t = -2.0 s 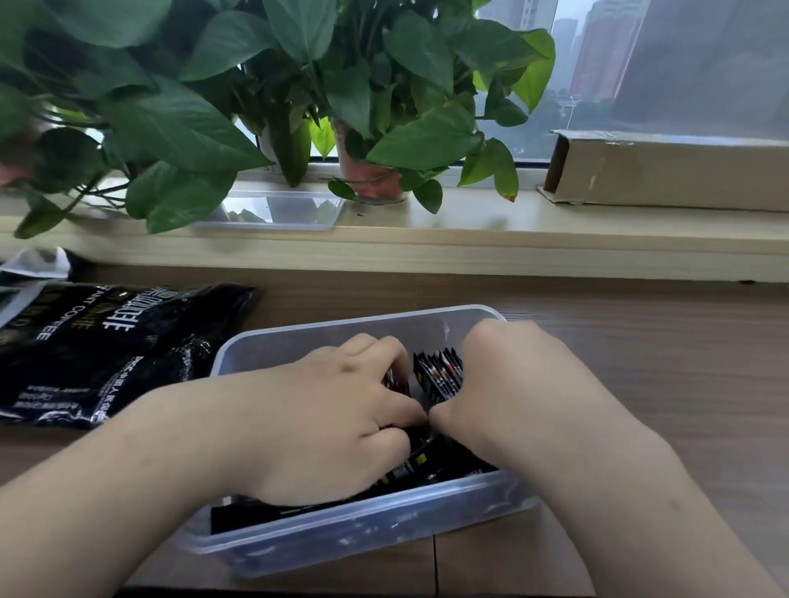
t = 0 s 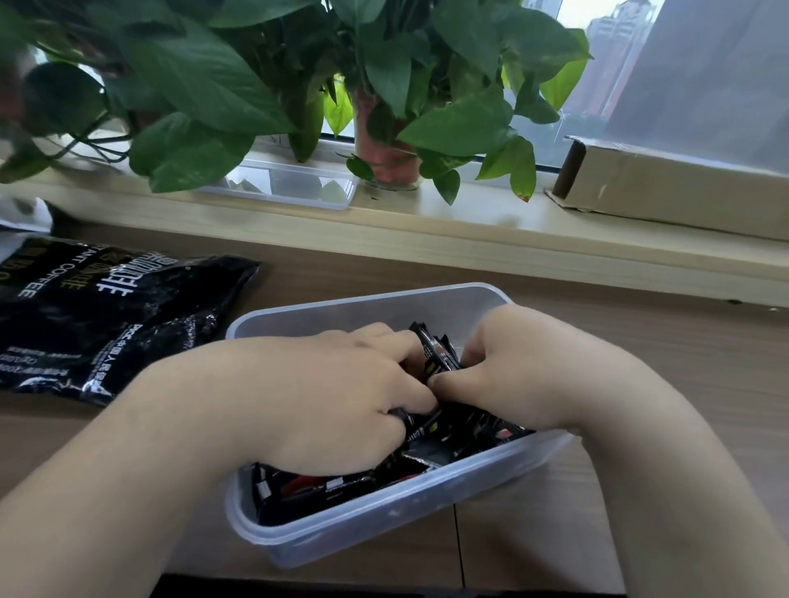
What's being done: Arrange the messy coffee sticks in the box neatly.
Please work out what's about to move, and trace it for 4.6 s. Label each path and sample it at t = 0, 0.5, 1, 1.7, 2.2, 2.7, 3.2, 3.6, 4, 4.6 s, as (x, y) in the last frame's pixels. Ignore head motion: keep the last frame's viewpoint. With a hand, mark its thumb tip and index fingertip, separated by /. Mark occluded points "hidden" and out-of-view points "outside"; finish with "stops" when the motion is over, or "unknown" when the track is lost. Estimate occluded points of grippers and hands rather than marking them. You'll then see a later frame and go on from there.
thick bunch of black coffee sticks: (444, 367) (496, 324) (505, 325) (467, 337) (437, 374) (449, 384) (450, 383) (458, 388) hidden hidden
small bunch of black and red coffee sticks: hidden (334, 428) (334, 428) (334, 428) (334, 428) (334, 428) (334, 428) (334, 428) (334, 428) (338, 400)
right hand: (436, 383)/(497, 389) (471, 331)/(506, 350) (487, 330)/(516, 347) (456, 345)/(499, 361) (416, 381)/(481, 381) (429, 370)/(463, 363) (427, 352)/(471, 374) (464, 358)/(477, 361) (389, 407)/(373, 380) (381, 424)/(383, 407)

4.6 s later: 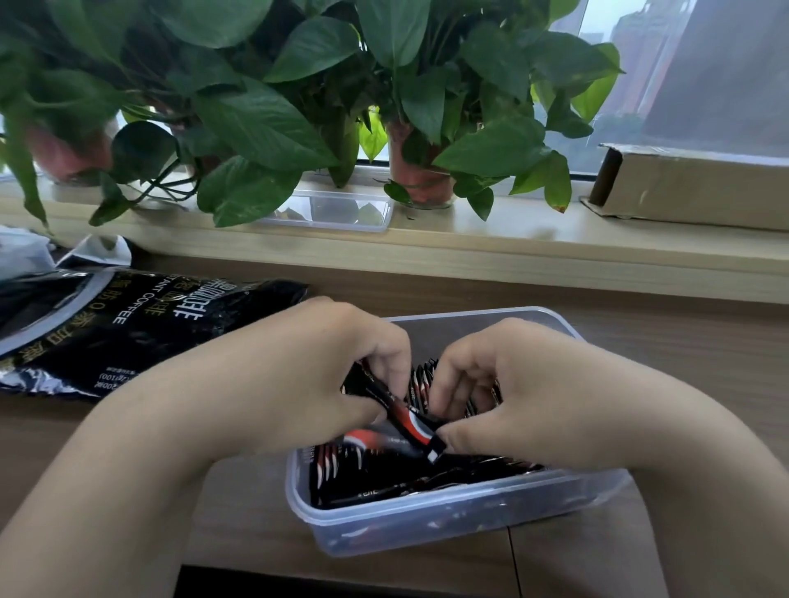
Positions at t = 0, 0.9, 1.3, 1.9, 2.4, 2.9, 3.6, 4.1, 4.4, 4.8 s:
small bunch of black and red coffee sticks: (394, 413) (454, 317) (472, 300) (461, 306) (452, 297) (442, 317) (609, 324) (569, 367) (546, 395) (540, 401)
left hand: (387, 410)/(406, 394) (436, 289)/(478, 327) (456, 293)/(511, 272) (469, 279)/(472, 289) (452, 279)/(450, 278) (455, 296)/(447, 306) (435, 274)/(444, 279) (486, 392)/(544, 390) (477, 411)/(526, 412) (428, 346)/(496, 341)
right hand: (433, 436)/(434, 420) (479, 295)/(485, 277) (501, 249)/(477, 240) (477, 274)/(467, 294) (464, 299)/(463, 288) (449, 339)/(437, 297) (595, 323)/(615, 344) (578, 356)/(591, 366) (545, 379)/(571, 377) (513, 387)/(524, 372)

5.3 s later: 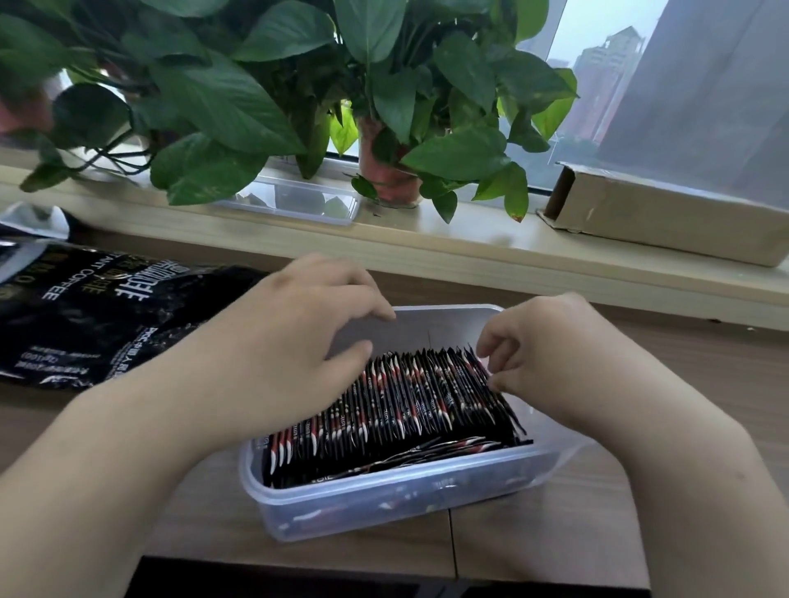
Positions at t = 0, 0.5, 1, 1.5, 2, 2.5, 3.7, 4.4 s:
small bunch of black coffee sticks: (434, 453) (434, 453) (434, 453) (425, 458) (415, 458) (450, 375) (392, 311) (377, 305)
left hand: (374, 339)/(402, 318) (365, 344)/(383, 332) (366, 345)/(392, 330) (358, 337)/(383, 344) (348, 325)/(377, 336) (369, 266)/(383, 295) (366, 294)/(373, 287) (352, 288)/(376, 279)
right hand: (485, 375)/(472, 358) (486, 375)/(500, 395) (496, 372)/(501, 390) (429, 476)/(411, 434) (418, 466)/(412, 459) (443, 362)/(454, 369) (425, 302)/(430, 237) (475, 260)/(468, 290)

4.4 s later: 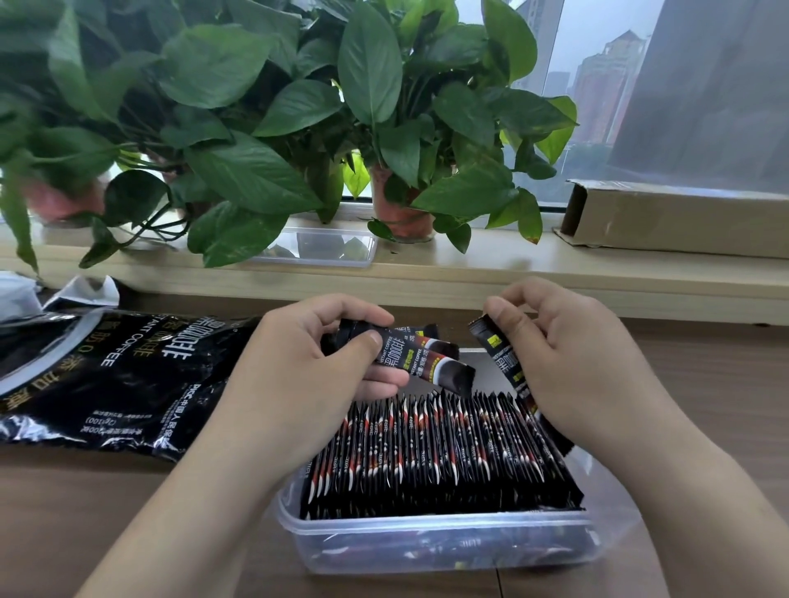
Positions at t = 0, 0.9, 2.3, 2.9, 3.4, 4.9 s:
small bunch of black coffee sticks: (401, 351) (428, 344) (430, 337) (431, 356) (428, 350) (605, 332)
left hand: (376, 336)/(398, 326) (381, 329)/(401, 316) (393, 315)/(417, 295) (423, 299)/(425, 339) (411, 298)/(424, 333) (496, 435)/(561, 432)
right hand: (491, 299)/(488, 328) (499, 302)/(496, 313) (461, 323)/(458, 309) (459, 298)/(445, 354) (456, 296)/(435, 350) (584, 313)/(601, 337)

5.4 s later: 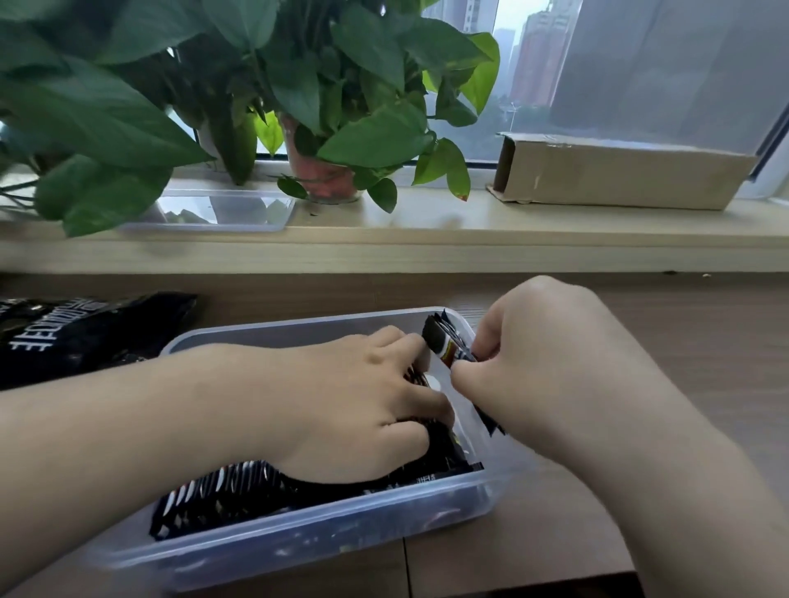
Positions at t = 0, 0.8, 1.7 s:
clear plastic box: (333, 446) (346, 439) (355, 442)
small bunch of black coffee sticks: (462, 367) (465, 393) (485, 408)
left hand: (430, 423)/(460, 419) (424, 406)/(465, 372) (452, 385)/(485, 377)
right hand: (463, 366)/(485, 374) (461, 318)/(490, 341) (464, 320)/(482, 357)

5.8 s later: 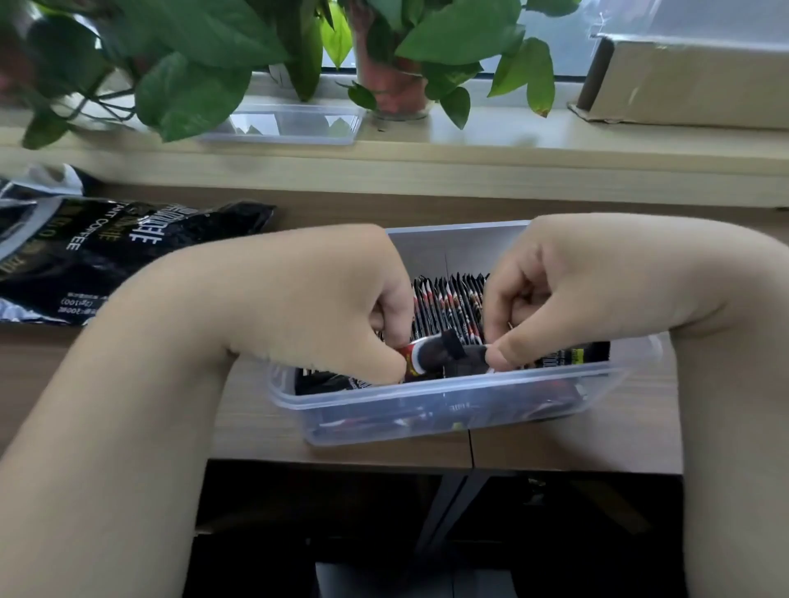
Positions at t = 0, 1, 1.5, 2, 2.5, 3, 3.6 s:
single black coffee stick: (518, 359) (499, 276) (521, 265) (519, 306) (521, 314) hidden hidden
few black coffee sticks: (404, 360) (366, 249) (371, 256) (372, 257) (375, 249) (404, 199) (385, 197)
left hand: (404, 365)/(402, 352) (378, 235)/(355, 244) (386, 243)/(374, 246) (382, 246)/(357, 259) (394, 231)/(373, 238) (430, 203)/(381, 197) (383, 182)/(353, 139)
right hand: (480, 363)/(494, 352) (500, 256)/(508, 271) (520, 247)/(536, 262) (496, 293)/(520, 283) (501, 275)/(491, 273) (419, 218)/(410, 187) (393, 250)/(359, 147)

